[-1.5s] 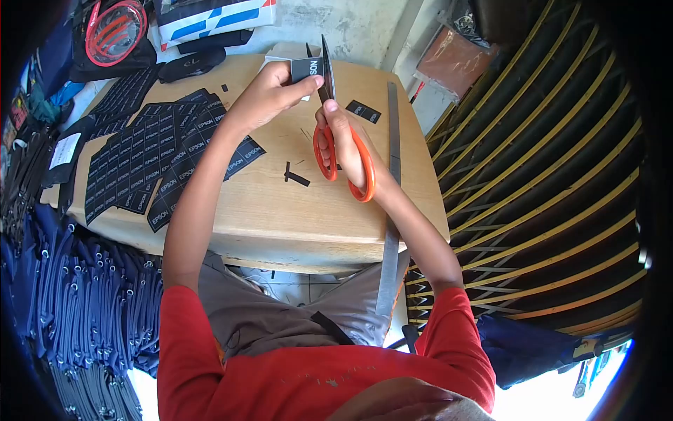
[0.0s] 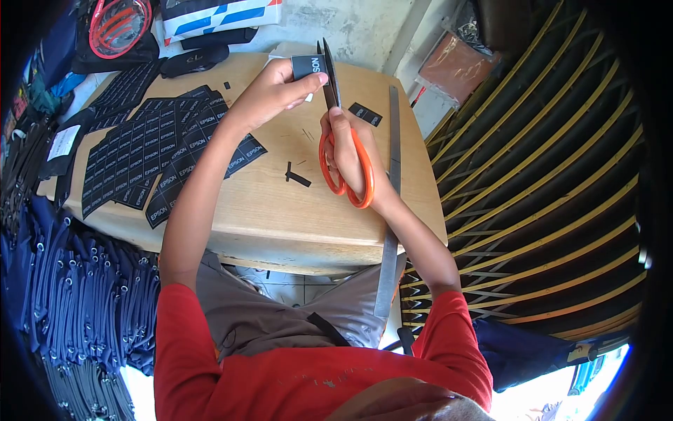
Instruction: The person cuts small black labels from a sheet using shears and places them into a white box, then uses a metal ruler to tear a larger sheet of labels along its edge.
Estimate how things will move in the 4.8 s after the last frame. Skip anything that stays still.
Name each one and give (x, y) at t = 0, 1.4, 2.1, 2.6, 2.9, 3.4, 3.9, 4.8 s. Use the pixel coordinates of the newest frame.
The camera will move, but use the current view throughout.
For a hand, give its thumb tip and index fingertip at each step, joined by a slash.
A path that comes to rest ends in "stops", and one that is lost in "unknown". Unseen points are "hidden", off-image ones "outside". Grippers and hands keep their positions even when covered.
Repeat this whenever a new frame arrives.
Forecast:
orange-handled shears: (336, 120) (360, 115) (370, 109) (367, 108) (392, 102) (428, 96) (435, 100) (386, 105)
small black Epson label: (309, 67) (313, 70) (328, 96) (343, 94) (321, 80) hidden hidden hidden
black Epson label piece: (366, 114) (366, 114) (366, 114) (366, 114) (366, 114) (366, 114) (372, 115) (356, 74)
left hand: (328, 78)/(304, 97) (316, 57)/(309, 94) (340, 112)/(338, 113) (337, 95)/(330, 103) (321, 84)/(315, 91) (291, 61)/(279, 58) (362, 114)/(360, 107) (356, 87)/(346, 90)
right hand: (336, 111)/(326, 140) (365, 90)/(341, 108) (344, 107)/(360, 85) (343, 114)/(354, 91) (381, 88)/(373, 82) (448, 86)/(427, 72) (434, 91)/(435, 84) (379, 99)/(386, 83)

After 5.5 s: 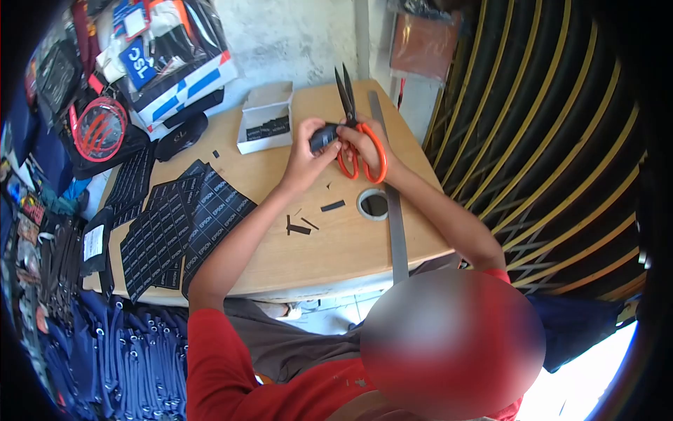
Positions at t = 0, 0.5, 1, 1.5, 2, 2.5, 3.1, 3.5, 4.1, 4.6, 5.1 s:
orange-handled shears: (354, 128) (363, 131) (355, 137) (368, 130) (356, 138) (328, 160) (361, 141) (354, 148) (351, 152) stops
black Epson label piece: (324, 137) (326, 135) (324, 155) (328, 133) (306, 122) (275, 111) (357, 83) (336, 99) (323, 104) (318, 105) (313, 108)
left hand: (337, 141)/(321, 121) (316, 131)/(318, 137) (324, 136)/(318, 142) (320, 131)/(318, 134) (311, 121)/(313, 130) (277, 107)/(282, 115) (336, 80)/(333, 90) (326, 99)/(327, 116) (319, 104)/(320, 126) (318, 104)/(315, 123) (316, 105)/(313, 124)
right hand: (340, 128)/(342, 129) (347, 122)/(347, 132) (336, 140)/(344, 155) (350, 133)/(354, 139) (341, 134)/(341, 150) (311, 167)/(318, 166) (338, 135)/(345, 143) (331, 144)/(337, 152) (327, 147)/(335, 159) (326, 152)/(333, 162) (331, 147)/(339, 169)

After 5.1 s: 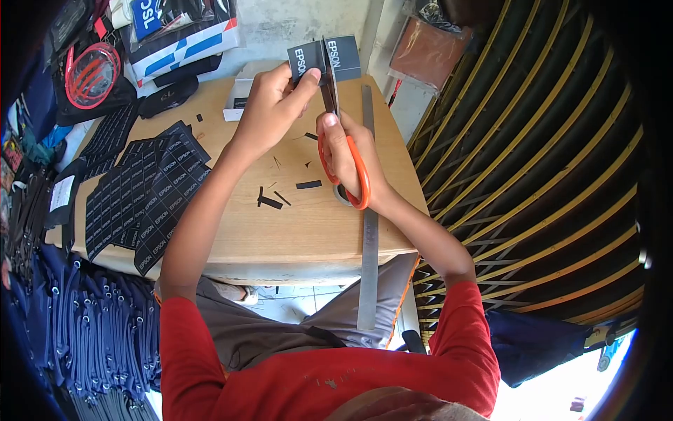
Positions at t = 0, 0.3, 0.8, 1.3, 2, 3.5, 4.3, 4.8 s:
black Epson label piece: (322, 61) (322, 60) (320, 60) (314, 59) (306, 65) (284, 62) (299, 82) (310, 89)
small black Epson label: hidden hidden hidden hidden hidden hidden (336, 73) (348, 80)
left hand: (318, 73)/(310, 92) (318, 73)/(310, 93) (315, 74)/(308, 93) (312, 74)/(310, 89) (303, 61)/(297, 93) (296, 58)/(289, 89) (306, 75)/(314, 93) (323, 92)/(320, 99)
right hand: (323, 117)/(326, 143) (326, 117)/(326, 144) (329, 117)/(323, 144) (329, 118)/(323, 147) (324, 123)/(320, 153) (332, 128)/(323, 145) (326, 123)/(321, 150) (333, 118)/(326, 147)

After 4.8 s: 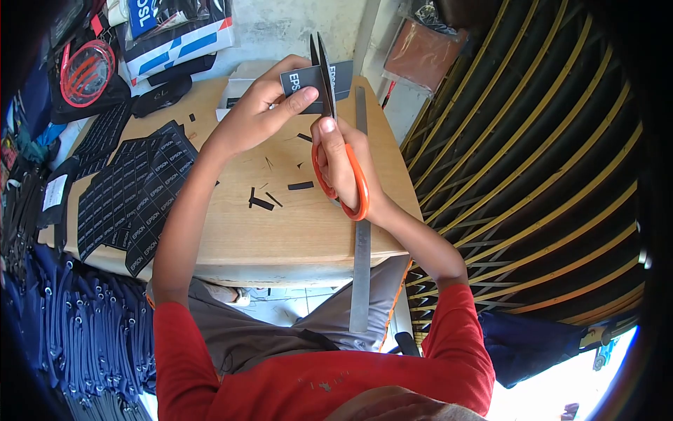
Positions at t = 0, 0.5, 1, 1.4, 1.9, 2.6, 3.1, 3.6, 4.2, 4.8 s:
orange-handled shears: (332, 126) (329, 128) (316, 136) (315, 137) (313, 136) (319, 134) (333, 119) (355, 110) stops
black Epson label piece: (303, 88) (301, 95) (291, 105) (292, 106) (296, 115) (307, 130) (326, 117) (326, 102) (311, 97) (296, 88)
small black Epson label: (342, 80) (333, 83) (306, 90) hidden hidden hidden (275, 157) stops
left hand: (316, 92)/(312, 99) (259, 55)/(318, 48) (268, 70)/(319, 75) (269, 73)/(315, 80) (269, 73)/(316, 82) (288, 98)/(291, 120) (318, 108)/(312, 119) (313, 94)/(311, 104) (320, 108)/(316, 115) (318, 101)/(310, 117)
right hand: (325, 118)/(318, 148) (320, 121)/(315, 150) (307, 128)/(304, 161) (305, 130)/(304, 162) (307, 126)/(309, 163) (304, 136)/(305, 148) (316, 125)/(316, 131) (336, 109)/(341, 120) (332, 111)/(329, 116) (348, 98)/(334, 120)

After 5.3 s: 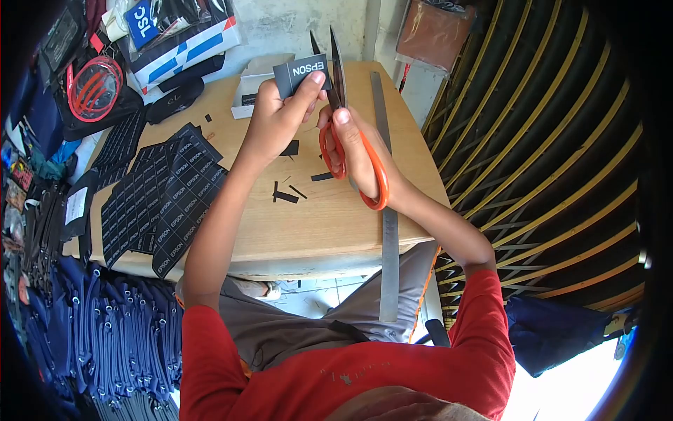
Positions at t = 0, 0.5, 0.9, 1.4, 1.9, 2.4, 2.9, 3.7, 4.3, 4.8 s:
orange-handled shears: (342, 119) (348, 113) (351, 113) (349, 115) (351, 115) (373, 108) (414, 193) (423, 259) (475, 290) (471, 290)
black Epson label piece: (302, 77) (311, 82) (315, 84) (316, 85) (319, 87) (320, 103) (392, 178) (308, 231) (388, 260) (406, 270)
left hand: (320, 74)/(321, 101) (330, 82)/(329, 105) (333, 86)/(336, 102) (334, 88)/(336, 104) (340, 90)/(337, 112) (343, 113)/(336, 124) (342, 130)/(348, 140) (302, 227)/(300, 230) (380, 253)/(386, 260) (395, 269)/(400, 273)
right hand: (336, 110)/(324, 129) (350, 101)/(329, 126) (350, 100)/(330, 126) (353, 99)/(327, 124) (349, 104)/(332, 131) (345, 102)/(343, 114) (387, 198)/(384, 197) (398, 237)/(389, 235) (468, 278)/(456, 279) (465, 279)/(451, 281)

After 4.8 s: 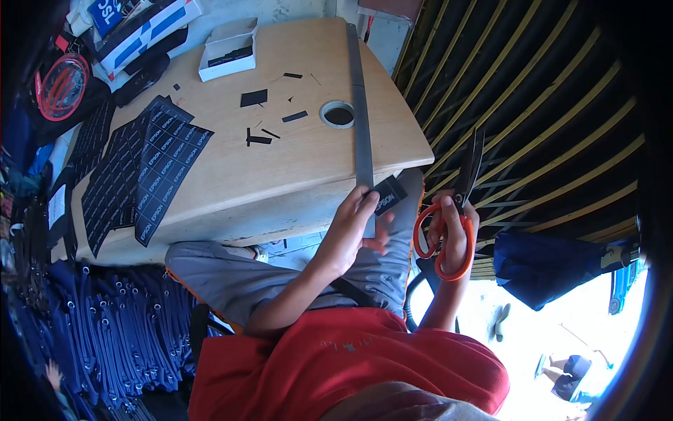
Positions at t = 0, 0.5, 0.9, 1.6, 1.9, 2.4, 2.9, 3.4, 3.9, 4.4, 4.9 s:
orange-handled shears: (457, 207) (461, 209) (465, 188) (317, 159) (326, 149) (321, 156) (318, 158) (254, 196) (256, 195) (259, 192) (251, 197)
black Epson label piece: (387, 194) (394, 154) (346, 148) (255, 161) (271, 140) (284, 148) (256, 149) (195, 156) (211, 156) (207, 159) (197, 166)
left hand: (376, 192)/(381, 198) (386, 154)/(394, 160) (339, 156)/(331, 160) (247, 163)/(250, 175) (262, 160)/(264, 147) (279, 157)/(286, 152) (256, 160)/(267, 155) (201, 167)/(213, 168) (218, 162)/(227, 164) (220, 161)/(228, 168) (208, 169)/(219, 178)
right hand: (449, 195)/(436, 201) (454, 198)/(440, 204) (461, 179)/(432, 184) (286, 161)/(277, 161) (297, 146)/(291, 144) (291, 157)/(291, 163) (287, 163)/(286, 162) (230, 221)/(242, 195) (233, 211)/(246, 204) (238, 203)/(246, 207) (235, 208)/(243, 217)

